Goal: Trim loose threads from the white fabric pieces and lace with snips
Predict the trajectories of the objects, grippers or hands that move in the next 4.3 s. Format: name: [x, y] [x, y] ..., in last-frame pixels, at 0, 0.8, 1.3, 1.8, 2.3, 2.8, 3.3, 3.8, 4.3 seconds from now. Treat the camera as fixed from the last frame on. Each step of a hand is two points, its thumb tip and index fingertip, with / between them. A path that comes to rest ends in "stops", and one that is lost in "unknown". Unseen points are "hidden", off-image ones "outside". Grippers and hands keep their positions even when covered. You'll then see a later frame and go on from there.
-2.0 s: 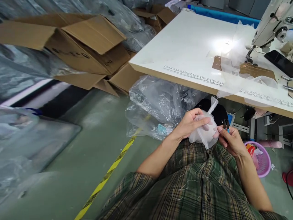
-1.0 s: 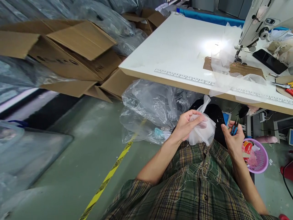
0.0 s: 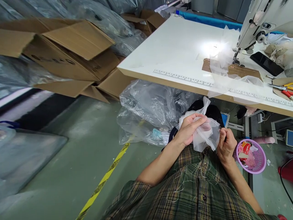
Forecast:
blue-handled thread snips: hidden [232, 127] [230, 128] [231, 129] [234, 127] [232, 126] [223, 125] stops
left hand: [210, 117]/[204, 118] [224, 133]/[226, 127] [220, 121]/[220, 124] [219, 126]/[224, 124] [222, 129]/[219, 131] [222, 128]/[221, 128] [217, 126]/[216, 128] [218, 127]/[216, 130] [218, 129]/[216, 131]
right hand: [222, 130]/[218, 132] [224, 127]/[220, 126] [221, 128]/[218, 127] [219, 128]/[221, 129] [223, 127]/[224, 127] [222, 127]/[221, 128] [225, 125]/[224, 136] [222, 126]/[224, 138] [222, 126]/[222, 138]

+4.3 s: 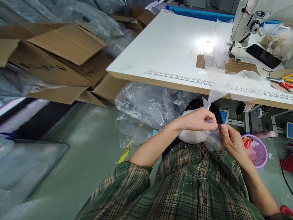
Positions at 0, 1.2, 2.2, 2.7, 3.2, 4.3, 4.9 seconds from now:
blue-handled thread snips: [220, 125] [226, 133] [197, 123] [196, 124] [208, 133] [205, 117] [221, 130]
bunch of white fabric pieces: [202, 134] [201, 128] [187, 123] [188, 124] [191, 131] [190, 121] [191, 131]
chain of sheer white fabric pieces: [216, 66] [214, 69] [212, 68] [213, 68] [213, 68] [213, 70] [212, 75]
left hand: [215, 128]/[213, 130] [211, 128]/[207, 134] [194, 124]/[195, 126] [194, 125]/[195, 127] [193, 134]/[192, 135] [194, 130]/[196, 128] [200, 124]/[193, 125]
right hand: [219, 125]/[221, 137] [214, 136]/[216, 138] [195, 119]/[200, 131] [195, 122]/[199, 132] [198, 134]/[204, 139] [194, 117]/[195, 123] [209, 127]/[205, 130]

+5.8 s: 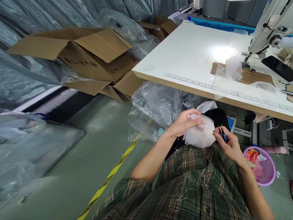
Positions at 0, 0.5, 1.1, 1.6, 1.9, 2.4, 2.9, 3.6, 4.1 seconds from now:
blue-handled thread snips: [223, 135] [243, 139] [218, 140] [236, 153] [229, 132] [246, 138] [209, 123] [205, 125] [219, 141]
bunch of white fabric pieces: [201, 132] [203, 134] [199, 134] [199, 133] [200, 134] [199, 134] [197, 134] [194, 132] [199, 136]
left hand: [206, 120]/[199, 117] [207, 123]/[201, 120] [207, 125]/[203, 121] [205, 120]/[199, 117] [207, 123]/[202, 120] [207, 125]/[203, 122] [206, 125]/[205, 127] [205, 125]/[202, 128] [207, 140]/[205, 141]
right hand: [215, 134]/[213, 136] [234, 139]/[232, 145] [212, 138]/[212, 135] [224, 149]/[224, 156] [217, 135]/[217, 128] [236, 136]/[238, 136] [210, 122]/[208, 133] [204, 123]/[207, 133] [209, 143]/[214, 148]

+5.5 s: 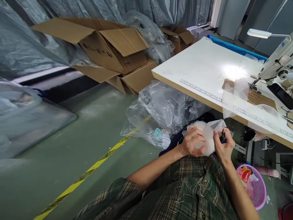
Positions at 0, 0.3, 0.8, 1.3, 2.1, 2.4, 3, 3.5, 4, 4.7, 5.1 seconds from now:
blue-handled thread snips: [223, 136] [213, 158] [215, 136] [234, 132] [208, 138] [206, 141] [217, 156] [228, 144] [227, 133] [221, 138] [216, 141]
bunch of white fabric pieces: [205, 138] [200, 142] [202, 141] [204, 138] [199, 139] [200, 139] [201, 145] [204, 139] [201, 138] [204, 148] [201, 144]
chain of sheer white fabric pieces: [233, 100] [226, 107] [225, 105] [234, 101] [234, 101] [234, 101] [234, 101] [234, 100] stops
left hand: [207, 147]/[207, 140] [209, 135]/[213, 140] [210, 139]/[210, 139] [212, 149]/[214, 150] [204, 140]/[205, 144] [205, 141]/[205, 145] [206, 153]/[206, 151] [210, 144]/[211, 137] [210, 149]/[211, 142] [220, 150]/[212, 149] [213, 143]/[211, 144]
right hand: [215, 131]/[214, 135] [202, 153]/[200, 153] [222, 135]/[213, 142] [230, 129]/[223, 134] [209, 137]/[205, 148] [207, 141]/[206, 150] [207, 155]/[211, 159] [219, 138]/[223, 142] [223, 129]/[225, 130] [220, 153]/[215, 154] [219, 141]/[209, 148]

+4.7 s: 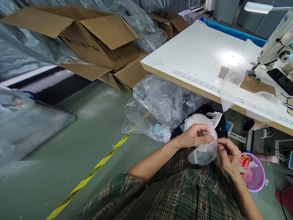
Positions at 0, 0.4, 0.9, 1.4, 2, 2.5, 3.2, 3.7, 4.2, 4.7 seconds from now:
blue-handled thread snips: [218, 129] [214, 132] [212, 129] [209, 134] [221, 136] [225, 120] [218, 151] [211, 133] [208, 132] [207, 132]
bunch of white fabric pieces: [201, 139] [198, 136] [198, 135] [198, 136] [201, 132] [200, 129] [201, 136] [198, 139] stops
chain of sheer white fabric pieces: [231, 86] [231, 86] [232, 83] [232, 83] [232, 83] [231, 83] [223, 92] [222, 89] [222, 87] [222, 85]
left hand: [217, 141]/[210, 141] [210, 134]/[209, 135] [208, 131]/[206, 134] [206, 135]/[207, 137] [202, 122]/[204, 119] [210, 145]/[213, 137] [205, 133]/[211, 137] [208, 135]/[207, 135] stops
right hand: [218, 144]/[213, 145] [216, 132]/[207, 139] [213, 129]/[207, 137] [209, 135]/[207, 141] [214, 134]/[214, 137] [220, 116]/[221, 115] [208, 148]/[205, 147] [213, 131]/[208, 142] [210, 130]/[208, 141] [208, 130]/[209, 141]

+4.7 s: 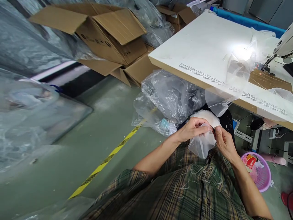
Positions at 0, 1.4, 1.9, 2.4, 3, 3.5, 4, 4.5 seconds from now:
blue-handled thread snips: [214, 129] hidden hidden [242, 163] [220, 141] [216, 122] [215, 126] [209, 128]
bunch of white fabric pieces: [204, 134] [208, 129] [208, 129] [208, 129] [205, 132] stops
chain of sheer white fabric pieces: [233, 79] [235, 78] [233, 78] [215, 85] [223, 90] [223, 89] [224, 86] [224, 86]
left hand: [213, 130]/[211, 132] [211, 113]/[211, 109] [219, 111]/[219, 112] [200, 139]/[206, 138] [215, 131]/[213, 133] [210, 126]/[209, 127] [209, 126]/[210, 127] [209, 133]/[207, 134]

